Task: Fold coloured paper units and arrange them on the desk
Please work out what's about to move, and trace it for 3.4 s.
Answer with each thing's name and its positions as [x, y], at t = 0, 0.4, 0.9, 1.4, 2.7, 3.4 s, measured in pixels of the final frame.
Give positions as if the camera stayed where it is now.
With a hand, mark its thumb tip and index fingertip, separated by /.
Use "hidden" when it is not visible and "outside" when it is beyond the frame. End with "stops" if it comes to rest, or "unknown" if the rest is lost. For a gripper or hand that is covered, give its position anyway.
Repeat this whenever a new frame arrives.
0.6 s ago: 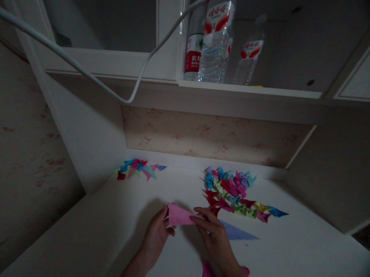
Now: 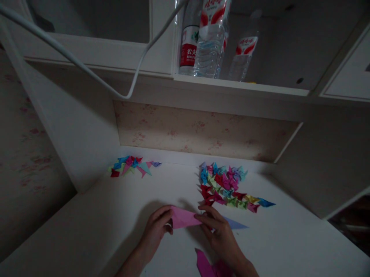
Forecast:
pink folded paper triangle: [184, 218] [189, 223] [195, 221] [196, 229] [194, 226] [220, 235]
left hand: [174, 211]/[176, 210] [176, 215]/[178, 208] [184, 227]/[183, 208] [182, 228]/[182, 208] [180, 219]/[179, 229] [206, 230]/[208, 235]
right hand: [202, 223]/[194, 218] [210, 230]/[205, 225] [215, 231]/[210, 227] [218, 241]/[212, 238] [217, 232]/[212, 233] [242, 230]/[238, 225]

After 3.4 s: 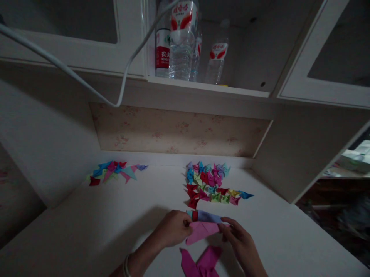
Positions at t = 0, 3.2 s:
pink folded paper triangle: [202, 231] [215, 219]
left hand: [189, 228]/[192, 232] [144, 216]/[147, 215]

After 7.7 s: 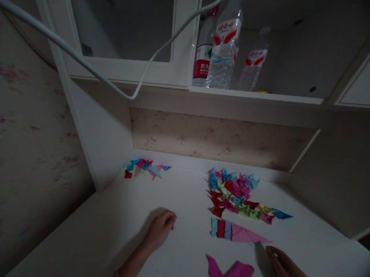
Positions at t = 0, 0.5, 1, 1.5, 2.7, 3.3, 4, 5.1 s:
light blue folded paper triangle: [156, 171] [156, 171] [156, 171] [156, 171] [162, 176] [186, 215] [194, 222] [194, 221]
left hand: [175, 217]/[176, 222] [174, 218]/[177, 223] [176, 218]/[177, 223] [175, 219]/[177, 225] [172, 214]/[174, 219] [180, 209]/[178, 219] [187, 222]/[188, 226] [185, 219]/[185, 228]

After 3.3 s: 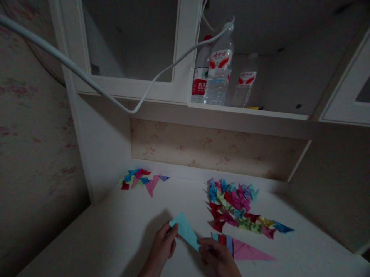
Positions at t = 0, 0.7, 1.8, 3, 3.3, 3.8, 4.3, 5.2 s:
light blue folded paper triangle: [186, 230] [195, 238] stops
left hand: [179, 224]/[178, 235] [187, 238]/[188, 243] [185, 235]/[185, 245] [183, 234]/[184, 237] stops
right hand: [200, 248]/[197, 246] [209, 241]/[204, 240] [208, 241]/[203, 247] [206, 244]/[201, 249] stops

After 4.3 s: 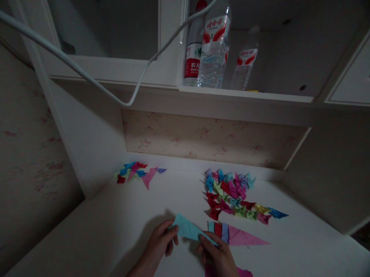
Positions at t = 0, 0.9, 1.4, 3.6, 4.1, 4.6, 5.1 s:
light blue folded paper triangle: [188, 229] [189, 228] [190, 228] [246, 236] stops
left hand: [179, 224]/[181, 227] [179, 225]/[180, 229] [178, 224]/[180, 227] [178, 230]/[180, 230] [178, 232]/[181, 234] [177, 225]/[179, 231] [175, 220]/[176, 225]

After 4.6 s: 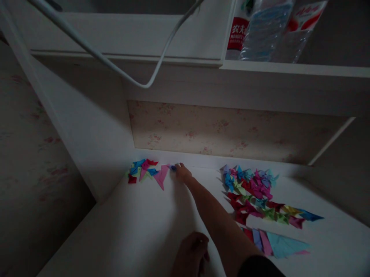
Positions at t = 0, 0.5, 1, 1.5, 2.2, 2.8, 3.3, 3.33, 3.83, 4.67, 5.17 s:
small purple paper crane: [177, 170] [179, 171] [214, 244] [221, 247] [235, 224] [264, 224] [259, 223] [259, 223] [256, 221] stops
left hand: [208, 238]/[208, 243] [204, 232]/[203, 234] [208, 239]/[204, 231] [214, 243]/[210, 241] [230, 229]/[229, 228] [257, 218]/[258, 221] [253, 218]/[253, 218] [253, 218]/[253, 219] [229, 221]/[230, 226] [199, 233]/[186, 242] [195, 231]/[194, 242]

